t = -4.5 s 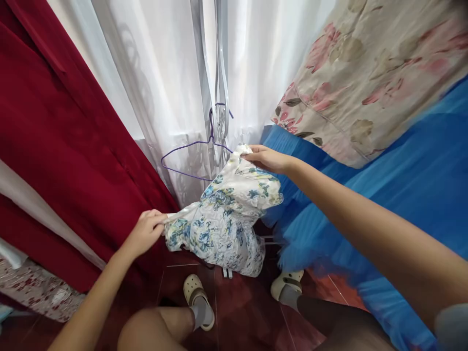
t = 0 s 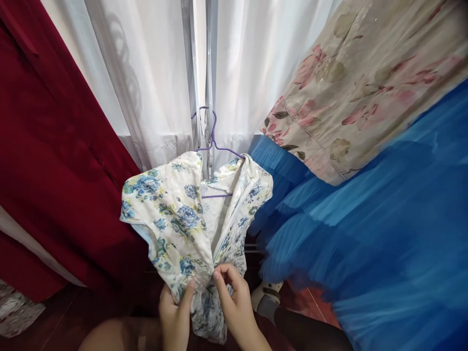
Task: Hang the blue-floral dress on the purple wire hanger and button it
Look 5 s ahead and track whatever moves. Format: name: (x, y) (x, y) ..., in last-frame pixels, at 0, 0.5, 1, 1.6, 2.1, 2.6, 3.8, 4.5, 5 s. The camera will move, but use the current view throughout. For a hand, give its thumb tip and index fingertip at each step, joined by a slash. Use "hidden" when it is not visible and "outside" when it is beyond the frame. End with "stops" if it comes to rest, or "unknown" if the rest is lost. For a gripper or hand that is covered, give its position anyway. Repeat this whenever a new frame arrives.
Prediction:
blue-floral white dress: (199, 232) (211, 224) (210, 218) (204, 222) (213, 223) (212, 196) (237, 301) (222, 289) (214, 245)
left hand: (188, 282)/(176, 273) (209, 299)/(209, 290) (210, 290)/(211, 301) (205, 281)/(209, 287) (221, 173)/(218, 175) (129, 155)/(139, 160) (211, 267)/(217, 273) (179, 274)/(174, 277) (139, 226)/(146, 228)
right hand: (217, 274)/(213, 283) (212, 296)/(214, 310) (210, 276)/(214, 293) (222, 167)/(219, 175) (225, 177)/(229, 188) (227, 210)/(232, 218) (228, 255)/(224, 258) (245, 269)/(244, 276) (232, 182)/(231, 175)

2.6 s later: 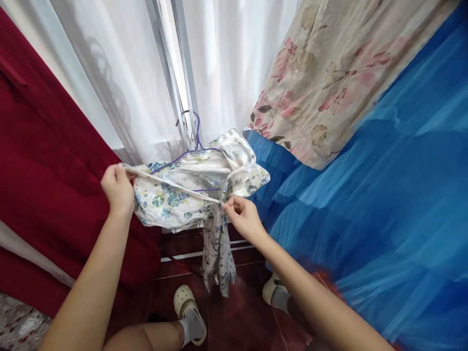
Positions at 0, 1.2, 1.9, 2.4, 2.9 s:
blue-floral white dress: (205, 195) (236, 288) (222, 279) (213, 241) (194, 221)
purple wire hanger: (199, 161) (199, 161) (199, 161) (199, 161) (208, 169)
left hand: (122, 167)/(133, 170) (210, 261)/(219, 267) (183, 272)/(179, 276) (141, 232)/(148, 234) (179, 158)/(178, 144)
right hand: (221, 206)/(226, 213) (223, 247)/(221, 250) (238, 257)/(239, 264) (223, 179)/(222, 173) (221, 191)/(221, 196)

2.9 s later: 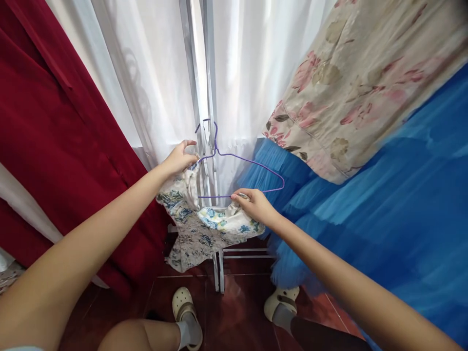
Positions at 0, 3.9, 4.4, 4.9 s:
blue-floral white dress: (203, 222) hidden (193, 239) (196, 240)
purple wire hanger: (223, 174) (202, 171) stops

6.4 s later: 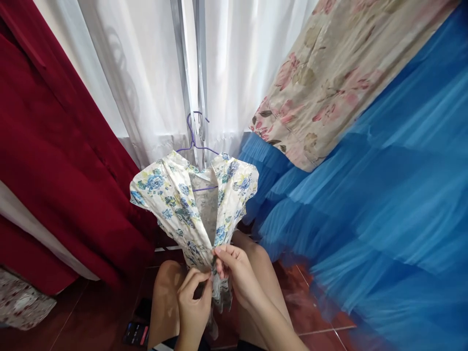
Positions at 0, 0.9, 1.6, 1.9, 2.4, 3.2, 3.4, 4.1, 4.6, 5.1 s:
blue-floral white dress: (197, 214) (200, 199) (198, 199) (194, 190) (208, 223) (235, 252) (233, 226) (209, 207) (203, 203) (200, 207)
left hand: (211, 280)/(214, 285) (197, 222)/(197, 215) (171, 148)/(172, 150) (119, 161)/(122, 164) (182, 197)/(181, 198) (222, 250)/(226, 246) (212, 237)/(216, 238) (150, 219)/(152, 227) (154, 152)/(155, 142) (154, 163)/(154, 151)
right hand: (216, 246)/(214, 259) (204, 166)/(206, 174) (194, 179)/(197, 186) (200, 198)/(205, 204) (224, 226)/(227, 230) (238, 213)/(236, 221) (252, 172)/(251, 174) (222, 163)/(223, 168) (224, 166)/(221, 170) (234, 174)/(231, 182)

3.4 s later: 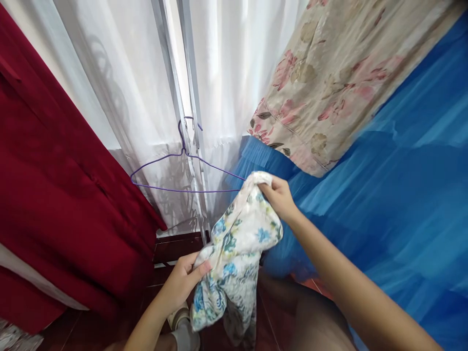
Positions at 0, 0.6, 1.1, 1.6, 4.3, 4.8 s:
blue-floral white dress: (238, 249) (208, 225) (201, 221) (199, 225) hidden (201, 239)
left hand: (213, 264)/(218, 262) (141, 243)/(143, 252) (143, 166)/(143, 155) (144, 176)/(145, 163) unknown
right hand: (256, 182)/(254, 184) (220, 173)/(222, 178) (223, 176)/(220, 181) (235, 184)/(232, 193) unknown

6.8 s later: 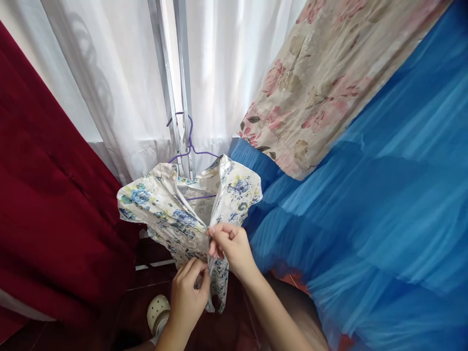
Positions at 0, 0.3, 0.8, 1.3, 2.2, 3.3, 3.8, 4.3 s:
blue-floral white dress: (194, 219) (186, 227) (191, 223) (204, 217) (232, 229) (217, 289) (191, 251) (179, 233)
left hand: (205, 270)/(208, 276) (191, 278)/(201, 277) (194, 238)/(199, 231) (177, 161)/(179, 164) (203, 225)/(206, 230) (172, 311)/(166, 311) (130, 261)/(128, 264) (118, 206)/(124, 203)
right hand: (210, 227)/(208, 239) (196, 179)/(193, 189) (197, 177)/(196, 186) (199, 190)/(203, 197) (242, 247)/(247, 254) (234, 232)/(234, 252) (216, 186)/(212, 177) (205, 192)/(210, 201)

